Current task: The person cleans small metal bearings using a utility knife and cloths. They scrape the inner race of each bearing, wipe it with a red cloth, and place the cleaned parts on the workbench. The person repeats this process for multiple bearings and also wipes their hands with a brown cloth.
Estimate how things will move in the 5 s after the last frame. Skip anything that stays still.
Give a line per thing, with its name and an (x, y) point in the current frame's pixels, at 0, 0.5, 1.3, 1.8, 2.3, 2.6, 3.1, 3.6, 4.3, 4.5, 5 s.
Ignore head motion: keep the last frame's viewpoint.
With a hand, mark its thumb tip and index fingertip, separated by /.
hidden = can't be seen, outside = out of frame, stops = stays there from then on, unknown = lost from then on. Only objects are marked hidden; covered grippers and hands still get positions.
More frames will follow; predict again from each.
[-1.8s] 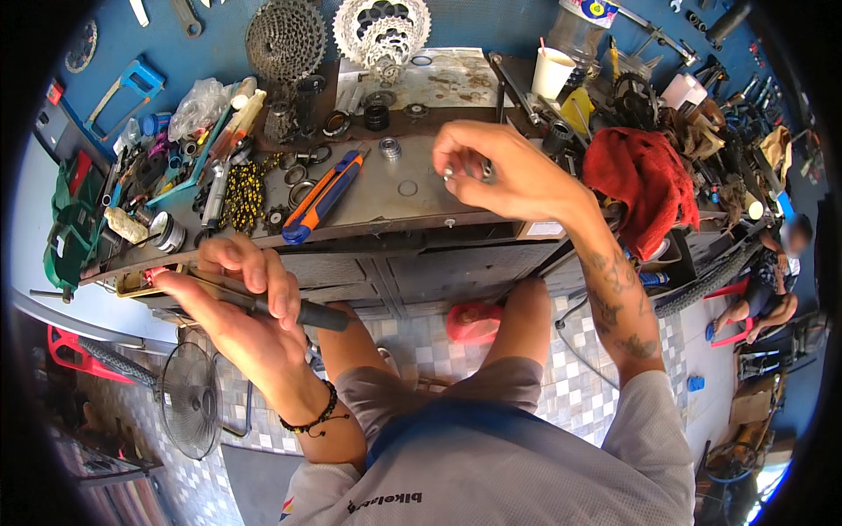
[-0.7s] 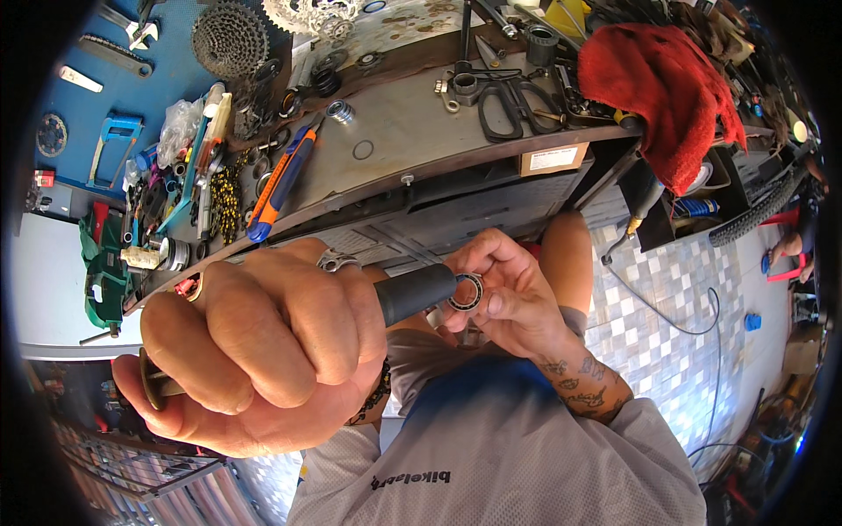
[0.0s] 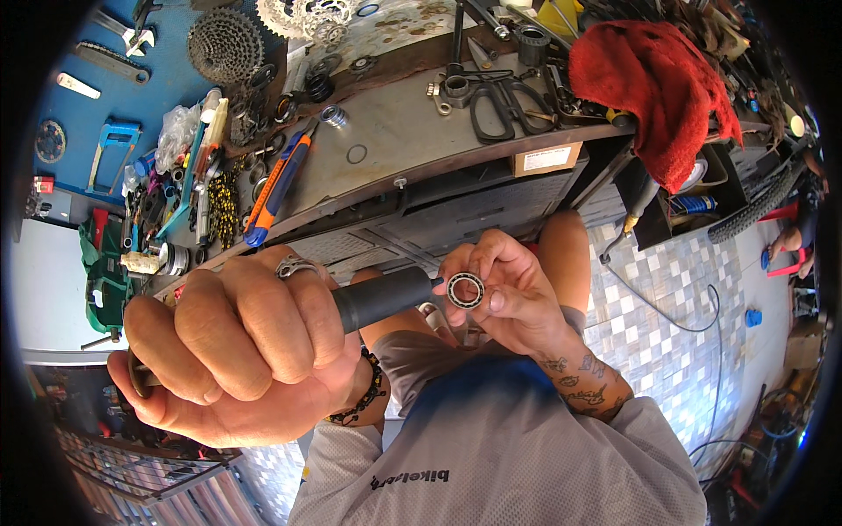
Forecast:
dark green grease syringe: (313, 316) (308, 323) (342, 339) (342, 335) (342, 332) (339, 327) (334, 320) stops
left hand: (120, 377)/(208, 392) (122, 377)/(212, 396) (144, 423)/(256, 430) unknown
right hand: (490, 300)/(481, 269) (490, 304)/(477, 274) (480, 311)/(470, 285) (478, 306)/(471, 282) (479, 306)/(475, 281) (478, 306)/(473, 278) (478, 304)/(472, 277) (481, 304)/(475, 277) (481, 307)/(476, 281) (483, 304)/(479, 278) (487, 299)/(472, 253)

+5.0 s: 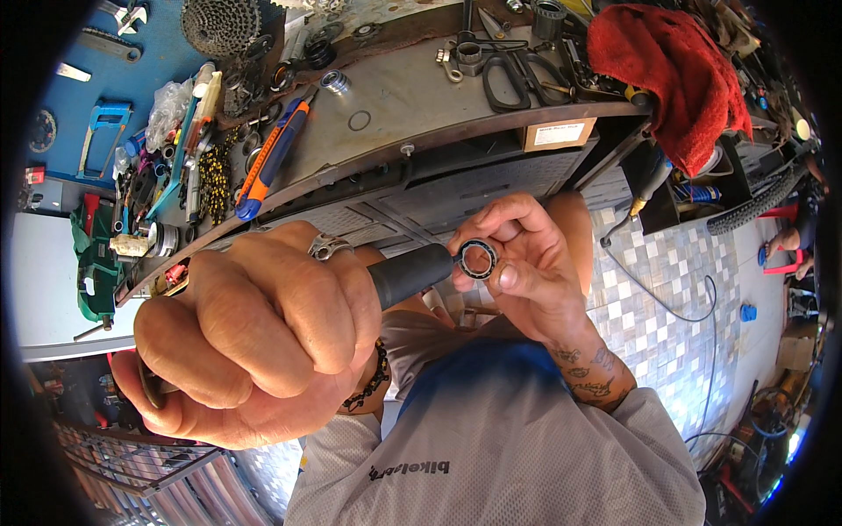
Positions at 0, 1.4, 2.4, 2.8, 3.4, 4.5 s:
dark green grease syringe: (331, 301) (339, 300) (345, 302) (348, 303) (352, 305) (368, 306)
left hand: (131, 381)/(220, 381) (133, 368)/(234, 382) (138, 374)/(225, 373) (141, 375)/(240, 386) (139, 376)/(241, 388) (128, 371)/(254, 403)
right hand: (502, 276)/(487, 227) (490, 278)/(478, 222) (487, 281)/(481, 222) (486, 283)/(483, 224) (481, 286)/(483, 227) (480, 289)/(482, 231)

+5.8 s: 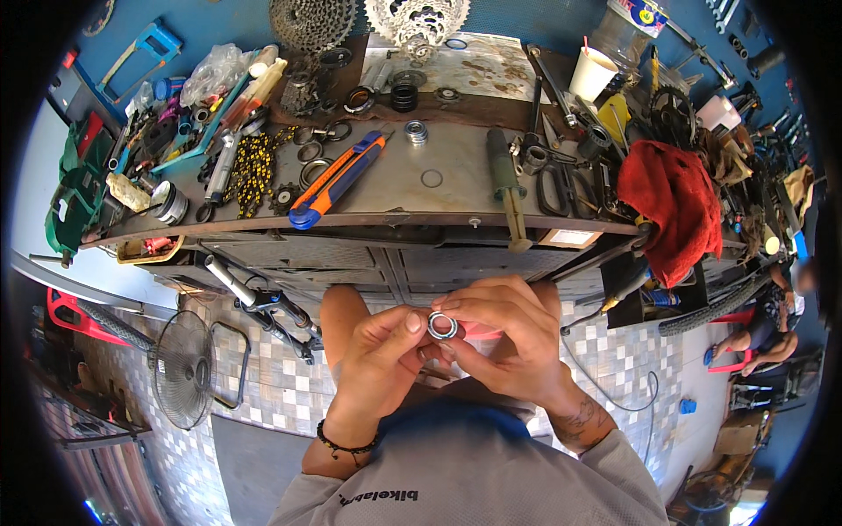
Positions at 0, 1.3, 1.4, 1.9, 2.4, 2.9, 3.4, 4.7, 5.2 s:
small steel ball bearing: (442, 325) (389, 251) (392, 253) (404, 264) (393, 264) (417, 254) (434, 255) (400, 288) (444, 319)
thin black bearing seal: (432, 178) (410, 253) (416, 251) (403, 263) (411, 258) (418, 253) (434, 255) hidden hidden
left hand: (407, 314)/(438, 324) (360, 263)/(383, 256) (363, 265)/(387, 259) (373, 275)/(397, 268) (384, 276)/(392, 254) (397, 270)/(394, 249) (416, 262)/(419, 248) (393, 291)/(389, 280) (420, 321)/(439, 321)
right hand: (450, 339)/(449, 310) (426, 271)/(420, 256) (426, 271)/(423, 246) (420, 281)/(411, 252) (414, 282)/(403, 257) (432, 267)/(436, 251) (445, 261)/(448, 245) (423, 308)/(409, 270) (448, 327)/(445, 294)

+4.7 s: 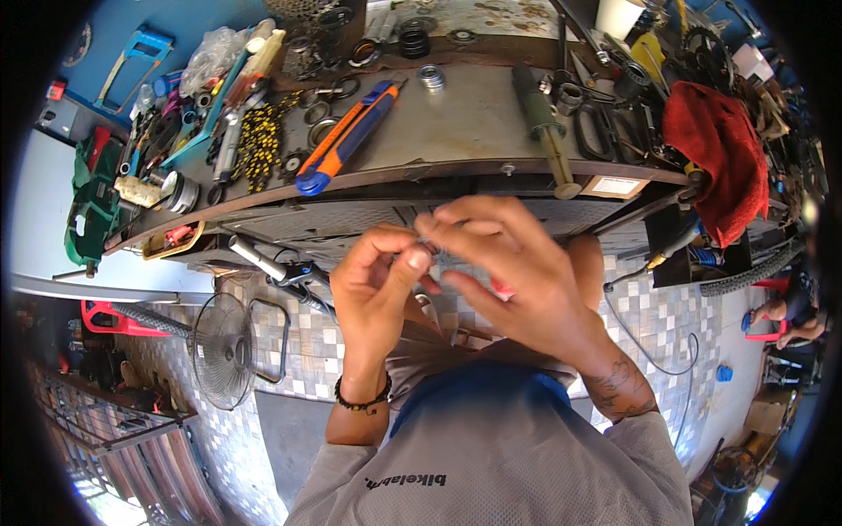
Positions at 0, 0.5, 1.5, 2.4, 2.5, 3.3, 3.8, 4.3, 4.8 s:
small steel ball bearing: (429, 250) (480, 281) (492, 297) (414, 60) (418, 64) hidden hidden hidden hidden
stack of small silver bearings: (432, 78) (432, 78) (432, 78) (432, 78) (432, 78) (425, 83) (451, 7) (459, 16) (459, 16)
orange and blue utility knife: (347, 137) (347, 137) (347, 137) (347, 137) (347, 137) (347, 137) (347, 137) (347, 137) (428, 63)
left hand: (420, 254)/(416, 242) (454, 285)/(475, 283) (477, 295)/(491, 300) (410, 57)/(407, 51) (407, 67)/(410, 55) (418, 98)/(434, 81) (444, 20)/(455, 11) (387, 16)/outside (428, 101)/(407, 59)
right hand: (454, 272)/(434, 230) (485, 291)/(480, 253) (496, 310)/(489, 303) (533, 311)/(532, 298) (539, 310)/(540, 296) (549, 304)/(549, 292) (565, 305)/(565, 294) (595, 320)/(597, 287) (631, 326)/(632, 303)

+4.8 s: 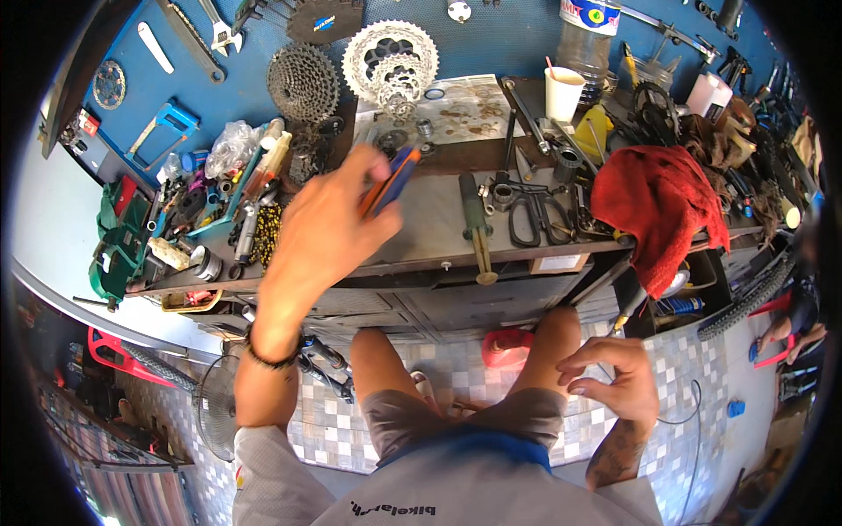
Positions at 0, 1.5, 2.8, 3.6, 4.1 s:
orange and blue utility knife: (388, 184) (447, 206) stops
red cloth: (658, 208) (328, 392) (349, 375) (424, 364) (436, 341)
large steel ring bearing: hidden (308, 247) (319, 327) (376, 338) hidden
left hand: (388, 214)/(374, 181) (328, 374)/(312, 351) (360, 382)/(352, 360) (353, 354)/(353, 336) (418, 367)/(414, 346)
right hand: (572, 380)/(570, 360) (327, 222)/(323, 213) (323, 315)/(324, 307) (486, 352)/(463, 343) (451, 352)/(442, 335)

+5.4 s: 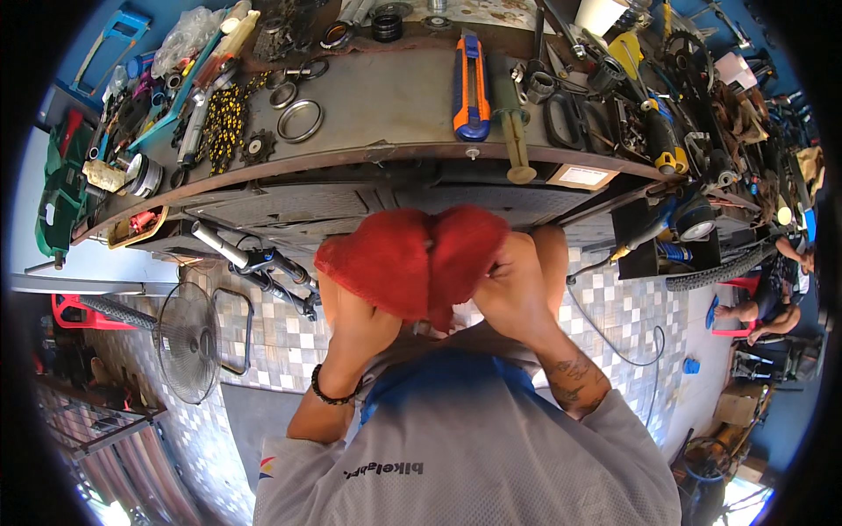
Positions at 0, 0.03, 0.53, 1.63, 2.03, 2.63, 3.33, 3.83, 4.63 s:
orange and blue utility knife: (471, 85) (471, 85) (471, 85) (471, 85) (471, 85) (471, 85) (471, 85) (451, 84) (472, 312)
red cloth: (414, 260) (419, 258) (415, 258) (386, 296) (506, 286) (522, 259) (531, 243) stops
large steel ring bearing: (429, 242) (429, 238) hidden (452, 310) (571, 319) (583, 281) (533, 234) (546, 271) (531, 274)
left hand: (413, 270)/(409, 237) (409, 267)/(403, 234) (415, 274)/(416, 249) (409, 312)/(422, 267) (508, 346)/(528, 308) (508, 252)/(520, 221) (349, 148)/(349, 115) (466, 60)/(441, 20) (492, 322)/(496, 274)
right hand: (452, 275)/(440, 259) (454, 272)/(443, 256) (442, 279)/(432, 261) (461, 315)/(460, 299) (545, 325)/(571, 299) (579, 268)/(575, 256) (546, 231)/(548, 229) (553, 283)/(539, 278) (547, 296)/(534, 241)

